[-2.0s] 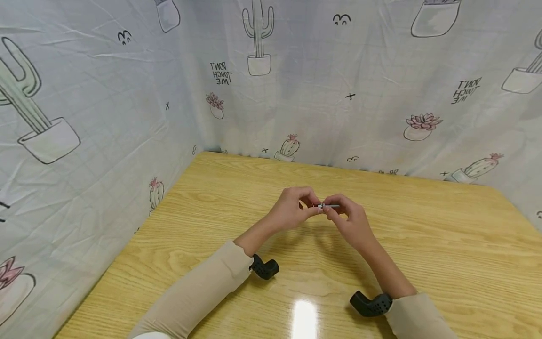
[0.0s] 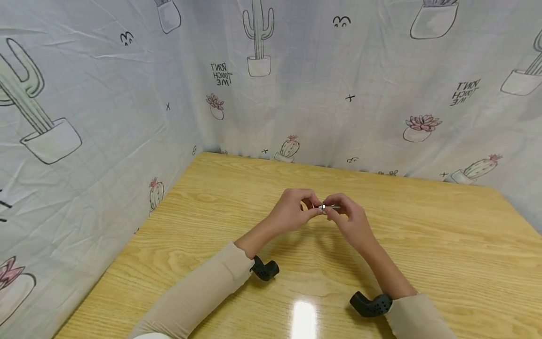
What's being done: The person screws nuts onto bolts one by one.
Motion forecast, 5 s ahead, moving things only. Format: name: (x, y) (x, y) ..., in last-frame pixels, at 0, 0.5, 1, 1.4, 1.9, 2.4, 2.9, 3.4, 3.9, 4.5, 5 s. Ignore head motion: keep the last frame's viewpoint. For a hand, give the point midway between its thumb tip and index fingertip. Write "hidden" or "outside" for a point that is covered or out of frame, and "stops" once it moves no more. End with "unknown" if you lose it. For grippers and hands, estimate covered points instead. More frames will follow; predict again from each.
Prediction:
large silver bolt: (328, 207) (328, 209) (328, 209) (328, 209) (329, 211) (328, 207) (330, 210) (330, 209) (322, 196) (323, 201) (323, 203)
large silver nut: (324, 206) (324, 209) (325, 210) (324, 209) (327, 212) (323, 207) (326, 211) (326, 209) (315, 196) (317, 201) (317, 203)
left hand: (320, 212) (322, 213) (322, 215) (322, 214) (323, 216) (321, 212) (323, 214) (324, 212) (312, 200) (314, 205) (314, 207)
right hand: (323, 205) (325, 209) (325, 208) (324, 210) (327, 214) (324, 209) (324, 211) (326, 209) (332, 198) (331, 203) (330, 206)

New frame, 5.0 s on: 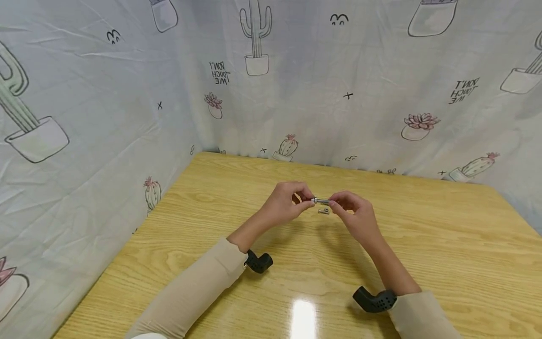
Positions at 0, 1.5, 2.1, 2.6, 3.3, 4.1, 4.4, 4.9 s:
large silver bolt: (321, 201) (320, 224) stops
large silver nut: (315, 201) (315, 224) stops
left hand: (312, 205) (312, 226) (313, 227) (313, 226) (312, 218) (316, 212) stops
right hand: (329, 204) (326, 228) (327, 228) (327, 229) (331, 216) (336, 203) stops

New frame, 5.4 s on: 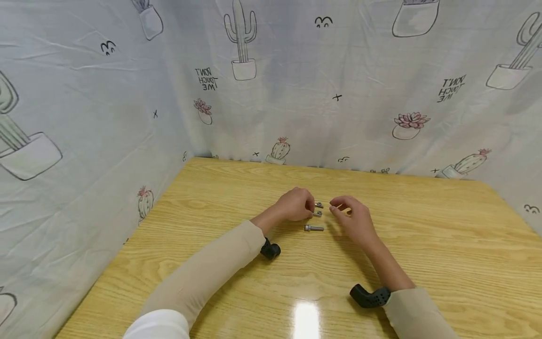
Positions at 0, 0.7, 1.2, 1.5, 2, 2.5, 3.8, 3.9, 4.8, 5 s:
thin silver bolt: (316, 215) (308, 208) (304, 207) (305, 206) (305, 205) (307, 205) (312, 202) (311, 201) (315, 205) (313, 201)
small silver nut: (319, 213) (319, 213) (319, 213) (319, 214) (320, 211) (321, 208) (318, 201) (318, 201) (322, 205) (319, 201)
left hand: (310, 216) (302, 212) (298, 211) (299, 209) (299, 209) (302, 209) (307, 206) stops
right hand: (329, 206) (322, 214) (317, 215) (317, 216) (319, 217) (320, 211) (316, 203) (316, 203) (321, 206) (320, 200)

